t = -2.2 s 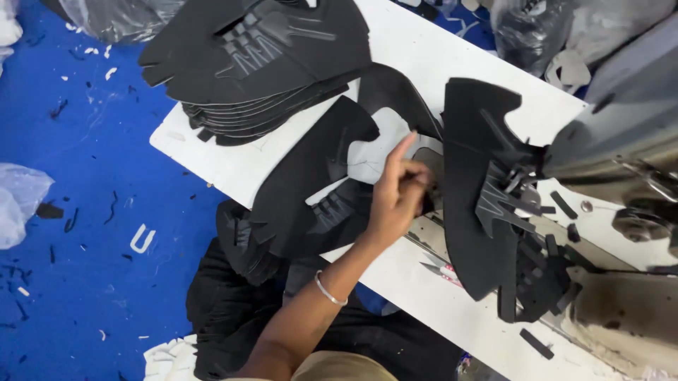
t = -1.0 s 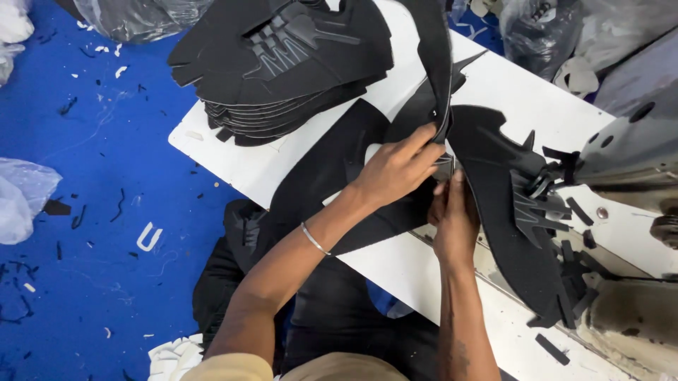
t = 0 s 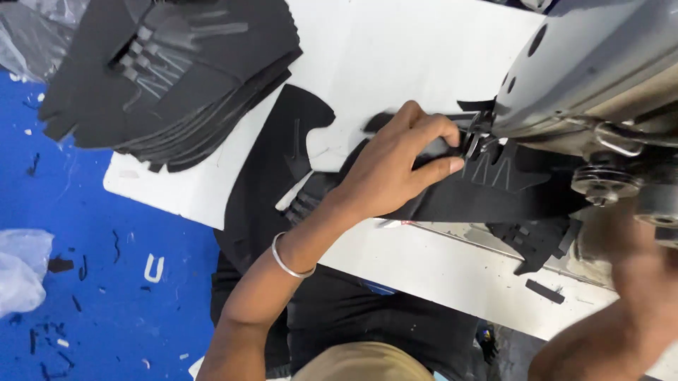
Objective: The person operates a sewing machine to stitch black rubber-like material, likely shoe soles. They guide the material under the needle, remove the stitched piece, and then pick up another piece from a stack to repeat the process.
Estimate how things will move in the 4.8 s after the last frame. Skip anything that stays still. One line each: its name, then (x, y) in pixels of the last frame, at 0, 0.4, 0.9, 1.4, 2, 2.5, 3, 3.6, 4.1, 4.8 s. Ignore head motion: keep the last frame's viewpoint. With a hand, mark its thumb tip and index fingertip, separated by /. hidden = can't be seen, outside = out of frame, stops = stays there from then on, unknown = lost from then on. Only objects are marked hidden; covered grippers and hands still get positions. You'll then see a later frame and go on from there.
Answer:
black shoe upper: (477, 178) (466, 186) (463, 173) (469, 170) (469, 167) (463, 166) (461, 164) (461, 156) (459, 160) (456, 160)
left hand: (464, 171)/(461, 141) (462, 160)/(456, 135) (459, 138)/(486, 97) (464, 185)/(455, 134) (463, 184)/(455, 134) (466, 182)/(460, 133) (468, 181)/(459, 132) (474, 174)/(458, 130) (470, 180)/(452, 128) (476, 178)/(452, 131)
right hand: (585, 205)/(594, 196) (500, 175)/(500, 151) (453, 199)/(488, 169) (515, 182)/(523, 170) (499, 173)/(507, 175) (520, 167)/(514, 167) (509, 166)/(511, 171) (491, 169)/(498, 179) (502, 167)/(514, 174) (539, 177)/(547, 174)

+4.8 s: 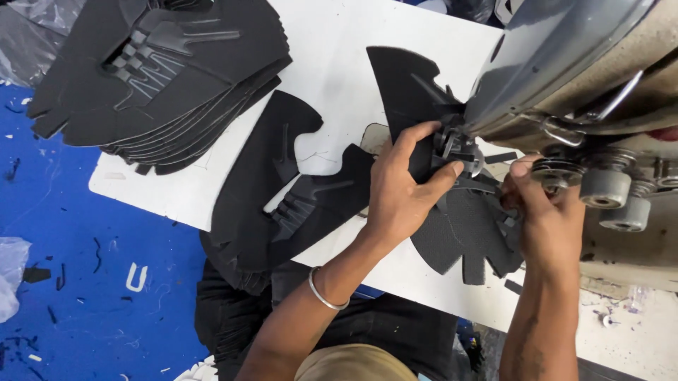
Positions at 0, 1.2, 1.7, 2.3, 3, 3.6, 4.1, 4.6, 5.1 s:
black shoe upper: (443, 157) (447, 156) (448, 157) (448, 155) (413, 165) (410, 140) (415, 162) (448, 164) (450, 163)
left hand: (460, 166)/(437, 125) (457, 161)/(438, 125) (467, 166)/(439, 123) (443, 168)/(434, 135) (429, 150)/(450, 118) (436, 129)/(459, 124) (432, 147)/(450, 128) (433, 153)/(435, 123) (425, 144)/(427, 120)
right hand: (515, 165)/(522, 163) (477, 160)/(480, 164) (501, 162)/(500, 171) (480, 164)/(489, 134) (438, 179)/(462, 143) (431, 154)/(473, 134) (457, 166)/(510, 149) (521, 223)/(518, 193) (498, 225)/(519, 190)

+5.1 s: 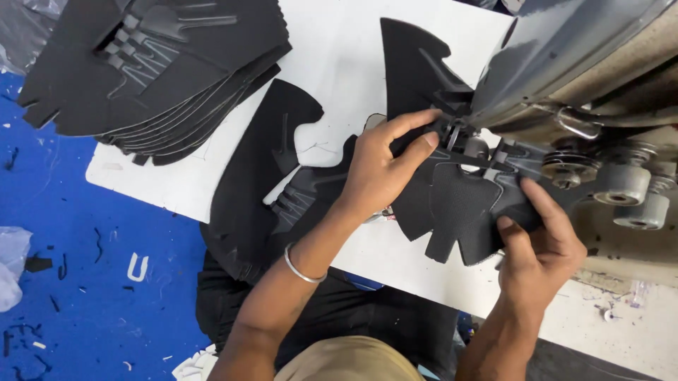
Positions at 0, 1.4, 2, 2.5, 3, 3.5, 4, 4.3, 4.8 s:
black shoe upper: (458, 159) (440, 149) (435, 143) (442, 152) (445, 150) (445, 153) (442, 151) (440, 148) (439, 153)
left hand: (434, 139)/(436, 113) (440, 164)/(438, 155) (454, 167)/(442, 156) (435, 142)/(448, 125) (439, 164)/(435, 125) (437, 166)/(435, 126) (439, 162)/(435, 125) (439, 162)/(437, 124) (453, 176)/(434, 119)
right hand: (505, 223)/(528, 188) (531, 191)/(545, 169) (473, 167)/(477, 147) (451, 186)/(464, 160) (476, 173)/(489, 161) (461, 161)/(465, 165) (490, 157)/(484, 167) (479, 163)/(471, 168) (480, 166)/(473, 167)

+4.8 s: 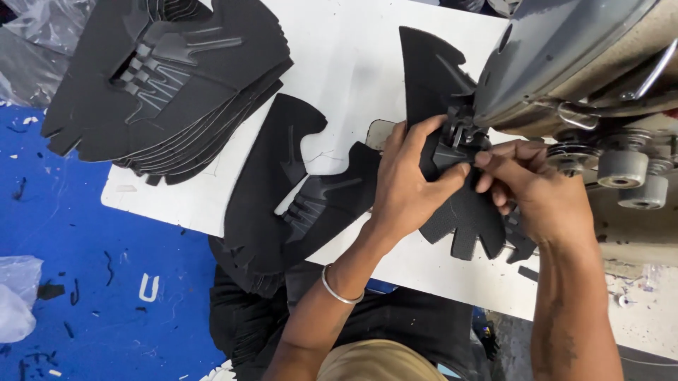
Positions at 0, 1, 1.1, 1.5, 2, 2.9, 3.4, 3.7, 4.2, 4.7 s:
black shoe upper: (447, 150) (447, 146) (447, 147) (448, 143) (462, 170) (453, 149) (451, 143) (434, 156) (427, 142) (427, 144)
left hand: (463, 172)/(441, 118) (463, 159)/(441, 120) (461, 159)/(440, 119) (470, 154)/(441, 119) (468, 156)/(442, 121) (464, 158)/(439, 122) (449, 157)/(441, 114) (438, 138)/(461, 100) (442, 126)/(466, 117) (440, 122)/(471, 101)
right hand: (488, 160)/(480, 162) (486, 157)/(486, 158) (484, 157)/(485, 158) (493, 156)/(490, 161) (525, 197)/(555, 177) (484, 159)/(500, 126) (467, 165)/(470, 123) (450, 160)/(481, 122) (446, 146)/(492, 121) (448, 150)/(497, 126)

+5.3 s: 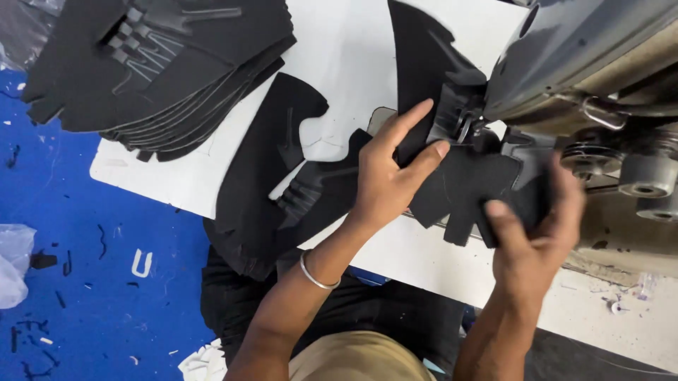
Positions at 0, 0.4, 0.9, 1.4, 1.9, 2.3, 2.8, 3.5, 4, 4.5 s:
black shoe upper: (466, 148) (459, 142) (462, 141) (438, 137) (460, 152) (512, 142) (457, 134) stops
small bunch of black shoe uppers: (278, 182) (278, 182) (278, 182) (278, 182) (278, 182) (278, 182) (278, 182) (310, 223) (342, 236) (182, 350)
left hand: (444, 147)/(430, 103) (447, 145)/(432, 101) (450, 161)/(451, 144) (452, 166)/(448, 148) (433, 141)/(446, 116) (476, 107)/(496, 80) (272, 188)/(227, 169) (277, 172)/(235, 157) (279, 171)/(233, 161) (240, 223)/(222, 186)
right hand: (502, 209)/(564, 165) (480, 206)/(499, 175) (531, 160)/(563, 124) (525, 140)/(528, 133) (489, 197)/(500, 183) (539, 186)/(562, 171) (511, 205)/(521, 185) (546, 251)/(555, 231) (539, 254)/(557, 233) (539, 239)/(560, 228)

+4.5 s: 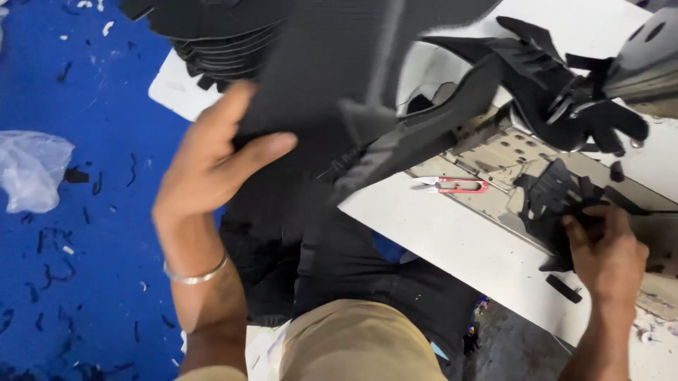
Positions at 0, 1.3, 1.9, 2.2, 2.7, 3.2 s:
small bunch of black shoe uppers: (344, 127) (311, 152) (294, 156) stops
slotted black lace overlay: (577, 217) (548, 213) (329, 167) stops
left hand: (292, 141)/(278, 102) (311, 157)/(298, 144) (296, 145)/(295, 149) (305, 161)/(295, 152) (299, 157)/(295, 145) (304, 162)/(295, 150)
right hand: (564, 228)/(587, 220) (555, 220)/(558, 213) (335, 146)/(334, 146) (331, 147)/(330, 146) stops

